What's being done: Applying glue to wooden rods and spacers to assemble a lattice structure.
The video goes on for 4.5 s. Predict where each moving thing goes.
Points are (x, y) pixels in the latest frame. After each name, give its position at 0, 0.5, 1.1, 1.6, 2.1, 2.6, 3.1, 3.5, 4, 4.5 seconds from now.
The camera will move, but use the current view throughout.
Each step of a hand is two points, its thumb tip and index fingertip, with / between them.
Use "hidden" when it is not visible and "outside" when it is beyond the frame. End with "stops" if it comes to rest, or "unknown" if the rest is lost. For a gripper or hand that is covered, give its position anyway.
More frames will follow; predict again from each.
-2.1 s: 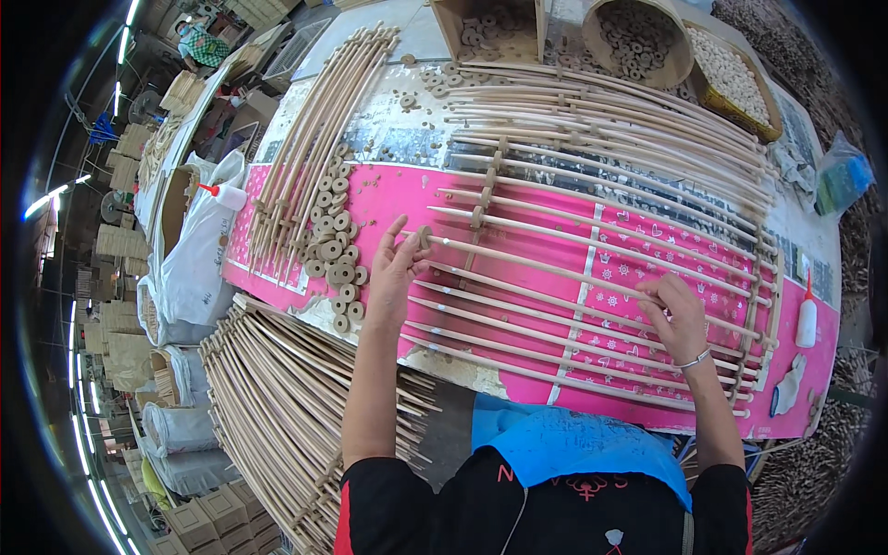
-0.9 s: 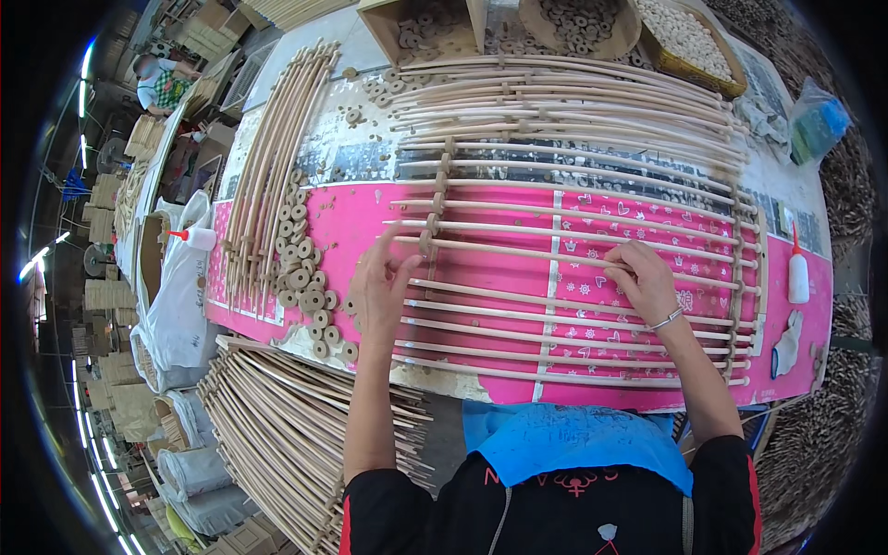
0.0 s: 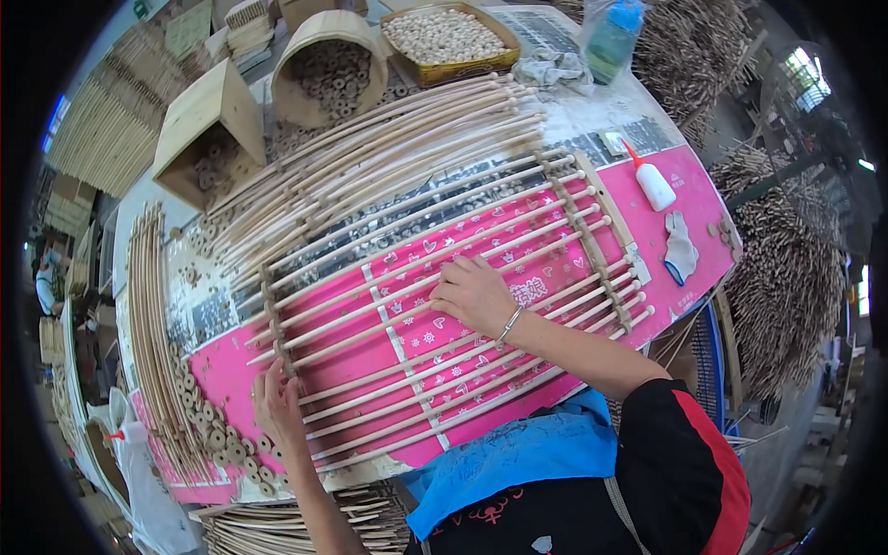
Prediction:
pointed wooden rod: (423, 284) (423, 284) (419, 283) (416, 284) (418, 287) (423, 280) (423, 280) (423, 280) (402, 276) (123, 291)
pointed wooden rod: (433, 305) (444, 293) (419, 312) (426, 325) (426, 325) (426, 325) (456, 296) (439, 296) (391, 306) (118, 312)
brown spacer ring: (291, 368) (295, 366) (285, 373) (291, 385) (291, 385) (291, 385) (291, 376) (290, 369) (267, 394) hidden
left hand: (294, 384)/(278, 361) (357, 337)/(349, 315) (378, 361)/(371, 339) (285, 361)/(274, 339) (290, 362)/(275, 340) (363, 361)/(353, 323) (376, 343)/(367, 305) (379, 333)/(375, 310) (382, 324)/(377, 313) (122, 381)/(120, 379)
right hand: (435, 306)/(439, 298) (467, 273)/(462, 263) (479, 260)/(478, 254) (481, 259)/(479, 253) (480, 260)/(476, 252) (492, 279)/(485, 265) (494, 305)/(491, 292) (497, 311)/(493, 300) (508, 298)/(503, 291) (457, 332)/(447, 326)

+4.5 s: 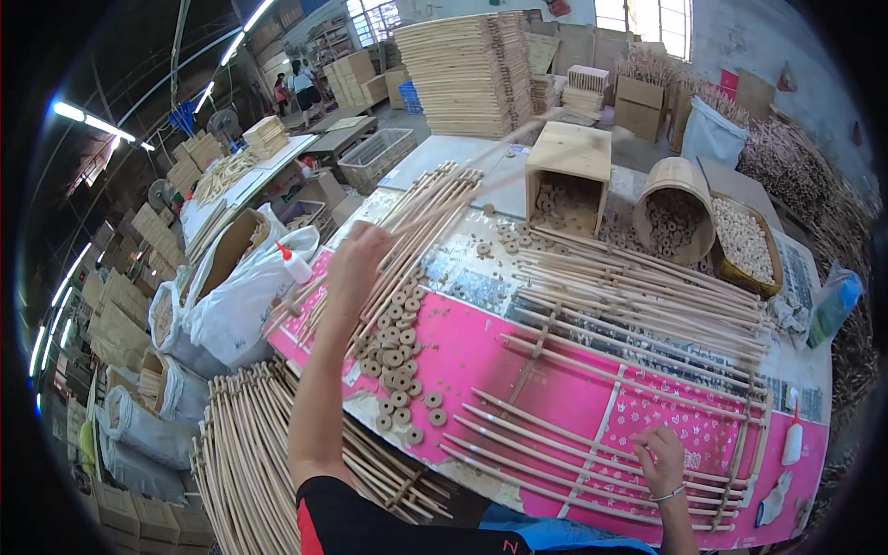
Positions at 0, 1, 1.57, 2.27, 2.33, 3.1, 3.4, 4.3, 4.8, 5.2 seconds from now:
white glue bottle with red nozzle: (792, 441) (792, 441) (792, 441) (792, 441) (792, 441) (792, 441) (792, 441) (584, 415) (559, 411) (564, 413)
pointed wooden rod: (430, 198) (395, 220) (400, 223) hidden hidden hidden hidden hidden hidden hidden
pointed wooden rod: (438, 210) (404, 220) (409, 224) hidden hidden hidden hidden hidden hidden hidden
left hand: (388, 245)/(386, 242) (386, 234)/(390, 219) (389, 244)/(391, 221) (418, 380)/(422, 359) (427, 397)/(431, 376) (433, 391)/(433, 376) (452, 377)/(462, 359) (479, 392)/(483, 378) (481, 392)/(482, 385) (482, 393)/(481, 385)
right hand: (638, 450)/(638, 442) (629, 436)/(627, 428) (632, 438)/(630, 431) (645, 466)/(649, 455) (646, 467)/(649, 457) (686, 458)/(691, 450) (787, 459)/(798, 462) (589, 435)/(599, 399) (566, 428)/(573, 398) (569, 430)/(576, 399)

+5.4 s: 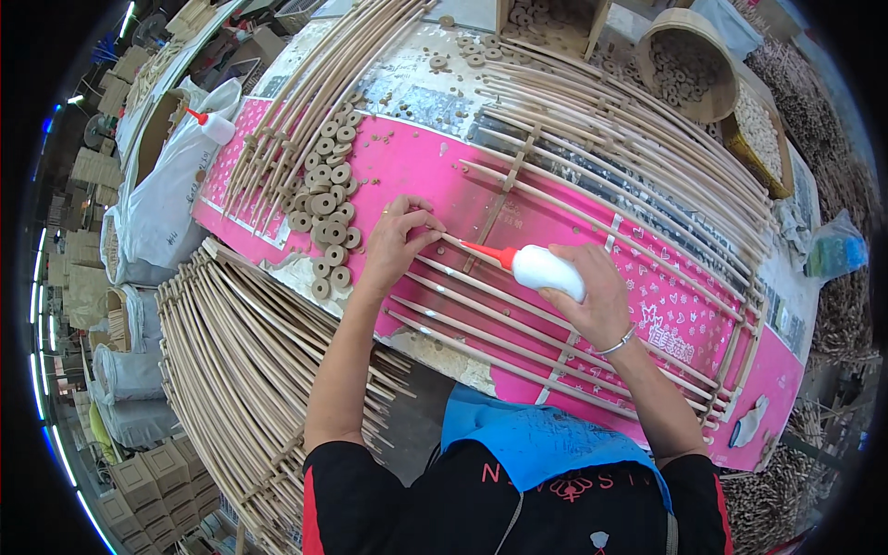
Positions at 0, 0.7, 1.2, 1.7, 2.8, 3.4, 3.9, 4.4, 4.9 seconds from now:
white glue bottle with red nozzle: (542, 271) (771, 347) (772, 369) stops
pointed wooden rod: (574, 300) (588, 325) (572, 307) (567, 279) (573, 265) (585, 262) (589, 254) (593, 250) (586, 240)
brown spacer ring: hidden hidden hidden hidden (424, 212) (459, 203) (482, 198) (498, 196) (500, 199)
left hand: (439, 237)/(438, 227) (411, 232)/(410, 226) (411, 229)/(410, 216) (371, 242)/(367, 211) (408, 200)/(421, 200) (440, 199)/(455, 193) (459, 188)/(466, 187) (477, 208)/(486, 180) (475, 208)/(480, 184)
right hand: (546, 293)/(556, 252) (759, 349)/(773, 350) (749, 343)/(760, 337) (642, 338)/(647, 330) (654, 324)/(658, 318) (652, 305)/(658, 299) (653, 286)/(659, 283) (659, 290)/(665, 287) (666, 288)/(672, 283)

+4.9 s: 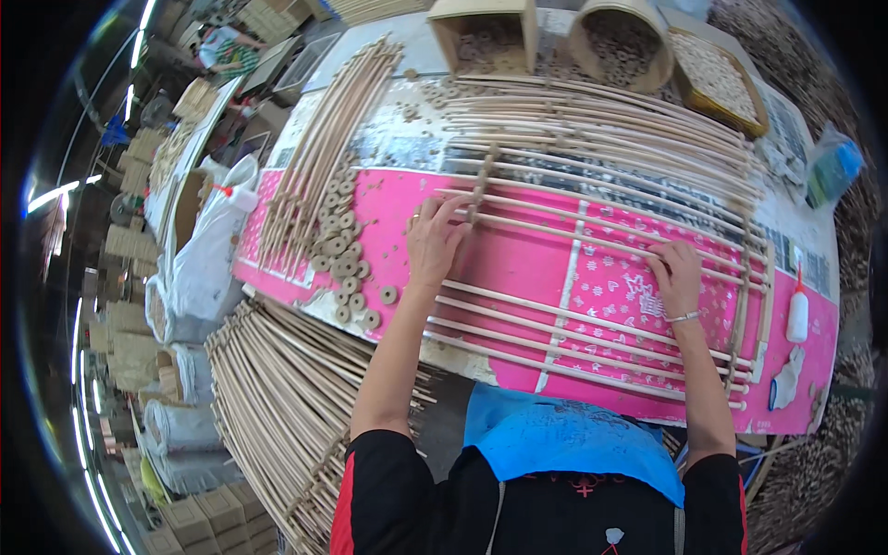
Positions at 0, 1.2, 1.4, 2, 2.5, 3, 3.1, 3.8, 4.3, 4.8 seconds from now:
pointed wooden rod: (568, 314) (566, 297) (565, 296) (566, 296) (570, 282) (575, 279) (576, 278) (609, 287) (620, 287) (581, 266)
brown spacer ring: (472, 214) (467, 228) (467, 228) (467, 228) (467, 228) (467, 228) (467, 228) (467, 228) (467, 228) (436, 230)
brown spacer ring: hidden (394, 262) (395, 257) (398, 259) (430, 252) (450, 249) (452, 249) (468, 247) (469, 248) (431, 253)
left hand: (458, 227)/(457, 206) (382, 262)/(396, 253) (382, 258)/(396, 249) (386, 255)/(397, 245) (427, 250)/(394, 228) (449, 249)/(403, 221) (453, 247)/(406, 218) (472, 255)/(470, 222) (567, 282)/(581, 267) (567, 272)/(576, 257)
right hand: (652, 258)/(657, 252) (634, 322)/(636, 313) (635, 320)/(636, 310) (636, 318)/(637, 309) (634, 302)/(639, 295) (629, 297)/(636, 288) (629, 296)/(635, 289) (616, 294)/(622, 287) (641, 315)/(647, 301) (677, 330)/(683, 317)

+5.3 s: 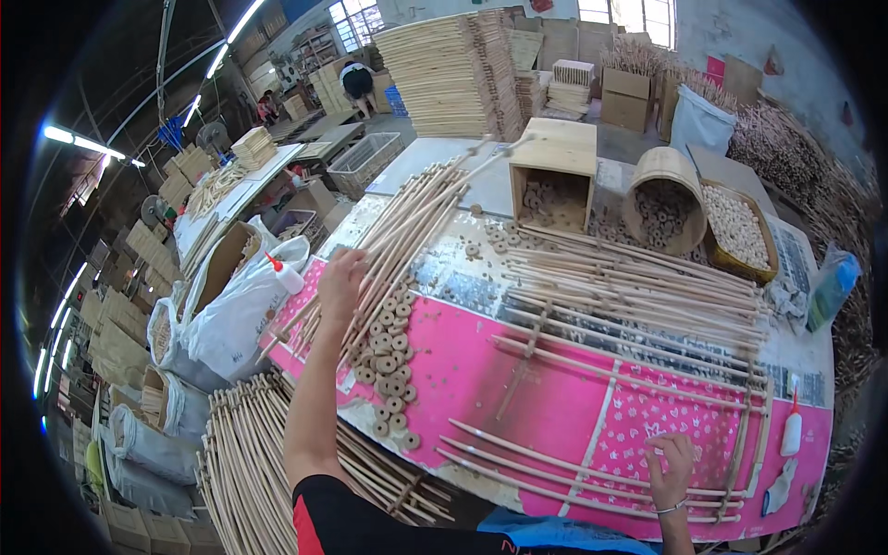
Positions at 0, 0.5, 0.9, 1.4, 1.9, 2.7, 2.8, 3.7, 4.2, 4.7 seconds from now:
pointed wooden rod: (393, 222) (367, 225) (365, 230) hidden hidden hidden hidden hidden hidden hidden
pointed wooden rod: (405, 230) (375, 224) (371, 228) hidden hidden hidden hidden hidden hidden hidden
pointed wooden rod: (584, 472) (584, 472) (584, 472) (584, 472) (587, 472) (591, 438) (590, 439) (598, 412) (606, 403) (627, 412)
brown spacer ring: hidden hidden hidden hidden hidden (444, 388) (445, 384) (499, 381) (517, 370) (520, 368)
left hand: (366, 263)/(365, 255) (352, 239)/(354, 226) (349, 247)/(352, 233) (354, 251)/(354, 237) (409, 386)/(410, 371) (434, 387)/(440, 371) (434, 385)/(441, 369) (493, 383)/(453, 346) (508, 374)/(503, 344) (500, 373)/(506, 352)
right hand: (649, 456)/(654, 447) (638, 443)/(641, 433) (640, 438)/(642, 429) (645, 439)/(645, 432) (643, 481)/(646, 468) (646, 462)/(650, 457) (646, 461)/(650, 457) (657, 430)/(661, 422) (654, 415)/(659, 413) (648, 417)/(653, 411)

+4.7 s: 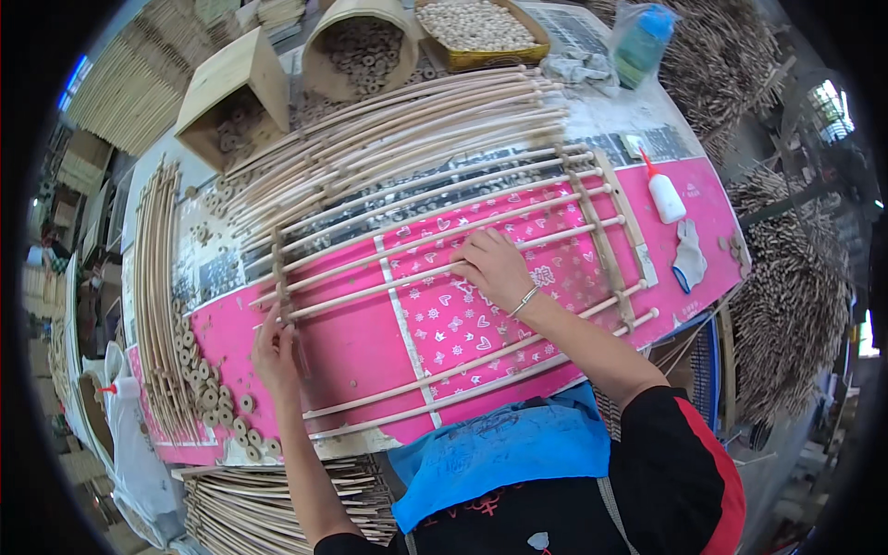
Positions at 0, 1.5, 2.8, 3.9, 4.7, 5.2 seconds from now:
pointed wooden rod: (447, 269) (411, 264) stops
pointed wooden rod: (472, 365) (421, 338) (411, 307) (434, 294) (406, 298) (406, 298)
pointed wooden rod: (480, 390) (480, 390) (480, 390) (480, 390) (440, 379) (432, 375)
brown spacer ring: hidden (256, 391) (290, 346) (288, 337) (300, 326) (300, 326)
left hand: (288, 328)/(277, 306) (247, 393)/(248, 377) (285, 350)/(239, 355) (282, 363)/(266, 340) (282, 440)/(266, 431) (266, 433)/(266, 415)
right hand: (459, 270)/(461, 261) (496, 324)/(494, 318) (482, 292)/(484, 283) (483, 303)/(484, 287) (514, 364)/(512, 356) (510, 355)/(506, 348)

